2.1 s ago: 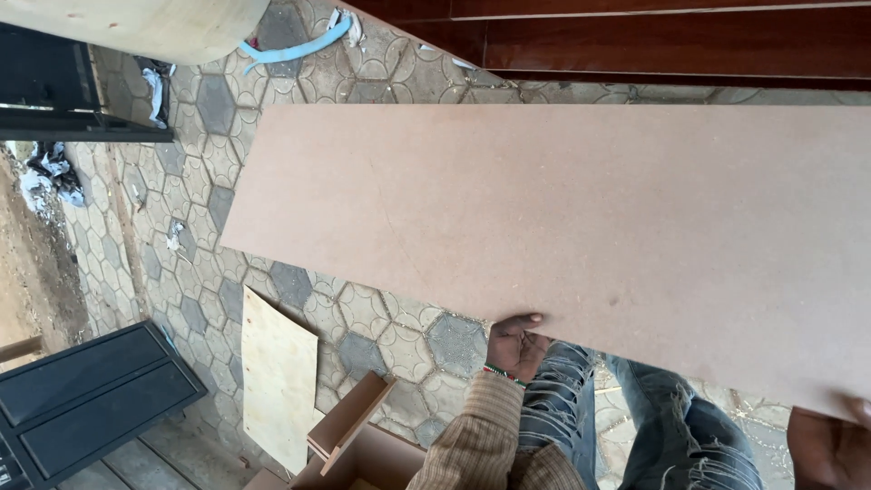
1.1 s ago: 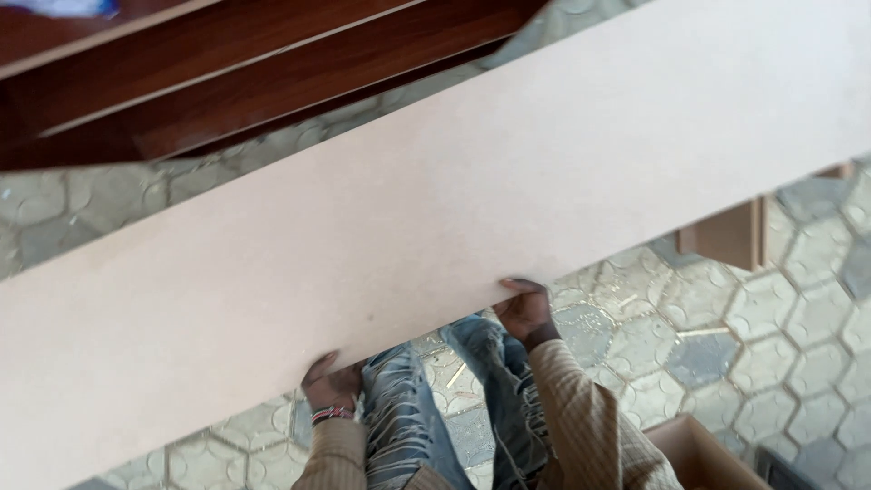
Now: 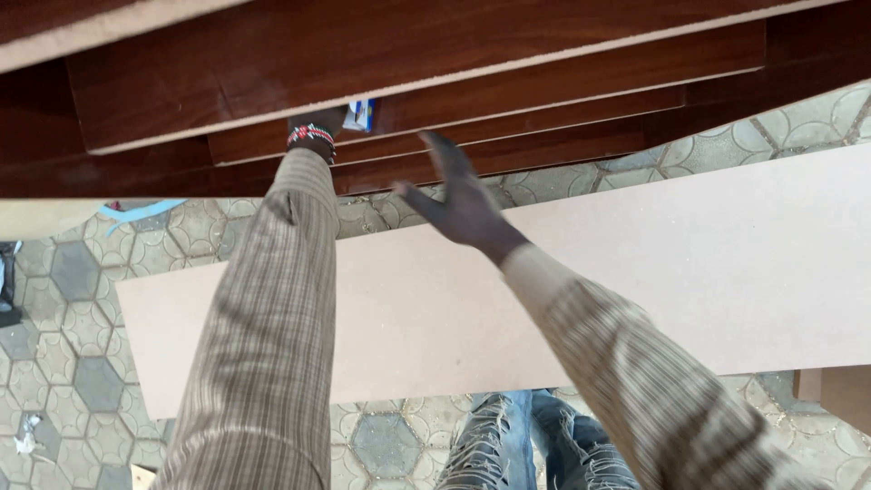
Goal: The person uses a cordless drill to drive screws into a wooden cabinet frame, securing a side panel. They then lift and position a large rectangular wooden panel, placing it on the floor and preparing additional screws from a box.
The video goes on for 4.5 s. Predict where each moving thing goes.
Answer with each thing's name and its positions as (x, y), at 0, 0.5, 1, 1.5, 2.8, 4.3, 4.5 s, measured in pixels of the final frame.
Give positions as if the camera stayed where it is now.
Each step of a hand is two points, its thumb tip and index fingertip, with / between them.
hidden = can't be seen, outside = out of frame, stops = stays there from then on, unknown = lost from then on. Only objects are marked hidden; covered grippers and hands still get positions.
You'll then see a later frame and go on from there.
cardboard box of screws: (358, 116) (461, 200) (771, 293) (812, 304) stops
soap bar in green wrapper: hidden (448, 201) (772, 296) outside outside (800, 348) (825, 366)
left hand: (353, 104)/(324, 83) (480, 197)/(433, 185) (807, 301)/(726, 303) (830, 247)/(768, 250) unknown
right hand: (402, 187)/(427, 131) (472, 198)/(474, 187) (816, 301)/(809, 288) outside unknown

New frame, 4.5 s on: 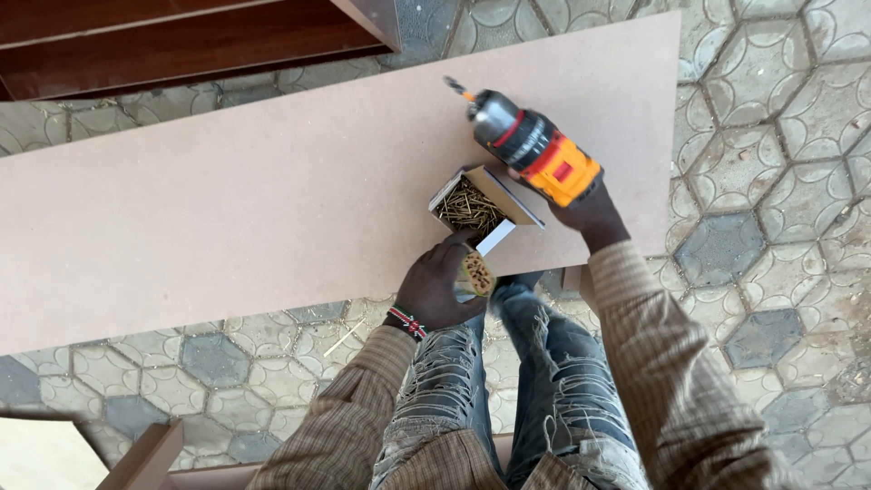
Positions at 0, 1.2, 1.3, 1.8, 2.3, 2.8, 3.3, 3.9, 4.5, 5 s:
cardboard box of screws: (472, 211) (476, 204) (475, 205) (444, 214) stops
soap bar in green wrapper: (474, 275) (520, 292) (517, 290) (455, 294) (450, 303) (530, 296) (575, 258) (596, 208) (595, 183) (593, 193)
small bunch of brass screws: hidden hidden hidden (450, 230) (490, 236) (584, 187) (575, 142) stops
single brass screw: hidden hidden hidden hidden hidden hidden hidden (659, 191) (666, 177) (611, 183)
left hand: (486, 295)/(471, 252) (524, 309)/(507, 271) (521, 310)/(503, 272) (465, 311)/(441, 277) (468, 314)/(440, 285) (556, 317)/(522, 278) (602, 266)/(563, 259) (611, 223)/(578, 196) (609, 193)/(575, 166) (612, 196)/(580, 160)
right hand: (524, 170)/(525, 162) (485, 235)/(473, 219) (482, 234)/(471, 219) (455, 224)/(454, 226) (510, 232)/(510, 232) (589, 166)/(592, 164) (601, 150)/(602, 140) (684, 180)/(665, 178) (671, 176)/(659, 171) (620, 175)/(619, 170)

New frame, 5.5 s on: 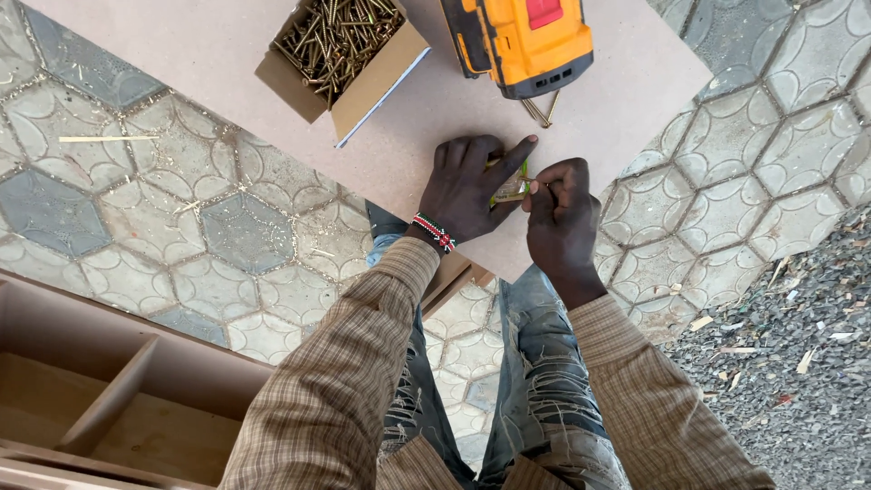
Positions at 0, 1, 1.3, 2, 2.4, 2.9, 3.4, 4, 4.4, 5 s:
soap bar in green wrapper: (510, 184) (509, 181) (510, 183) (512, 184) (511, 182) (510, 182) (502, 192) (480, 189) stops
small bunch of brass screws: (540, 112) (540, 112) (538, 112) hidden hidden hidden (528, 132) hidden hidden hidden
single brass screw: (525, 184) (584, 128) hidden hidden hidden hidden hidden hidden hidden hidden
single brass screw: hidden hidden hidden (541, 199) (518, 196) (563, 193) (503, 131) hidden hidden hidden
single brass screw: hidden hidden hidden hidden hidden hidden hidden (520, 166) (508, 193) (501, 198)
left hand: (520, 197)/(534, 138) (526, 199)/(527, 139) (526, 199)/(524, 140) (525, 198)/(525, 141) (524, 197)/(525, 143) (520, 194)/(521, 139) (508, 208)/(519, 154) (491, 206)/(483, 152) stops
right hand: (538, 180)/(540, 183) (561, 149)/(566, 130) (548, 125)/(561, 116) (558, 206)/(554, 197) (531, 202)/(531, 194) (576, 202)/(574, 184) (518, 136)/(523, 127) (539, 164)/(534, 160) (525, 187)/(523, 181) (516, 192)/(513, 181)

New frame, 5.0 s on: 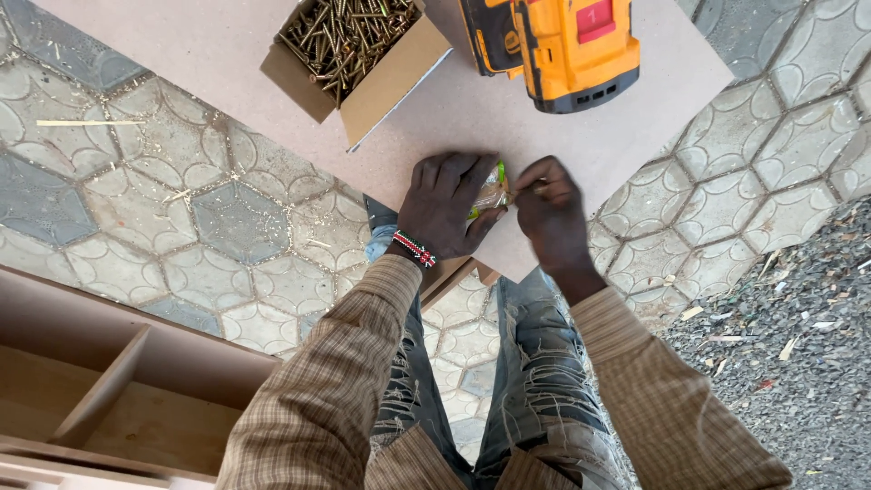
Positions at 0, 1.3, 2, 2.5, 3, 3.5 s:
long pale MDF panel: (442, 95) (442, 95) (442, 95) (442, 95) (442, 95) (618, 216)
soap bar in green wrapper: (490, 191) (437, 128) stops
orange cordless drill: (568, 44) (568, 44) (539, 21) outside (499, 43) (544, 86)
left hand: (503, 207)/(495, 151) (541, 144)/(532, 115) (527, 137)/(521, 129) (461, 245)/(454, 246) (476, 291)/(472, 284) (527, 266)/(495, 252)
right hand: (525, 193)/(523, 182) (555, 111)/(546, 110) (517, 106)/(568, 29) (533, 52)/(526, 13) (577, 105)/(587, 23) (714, 97)/(706, 45)

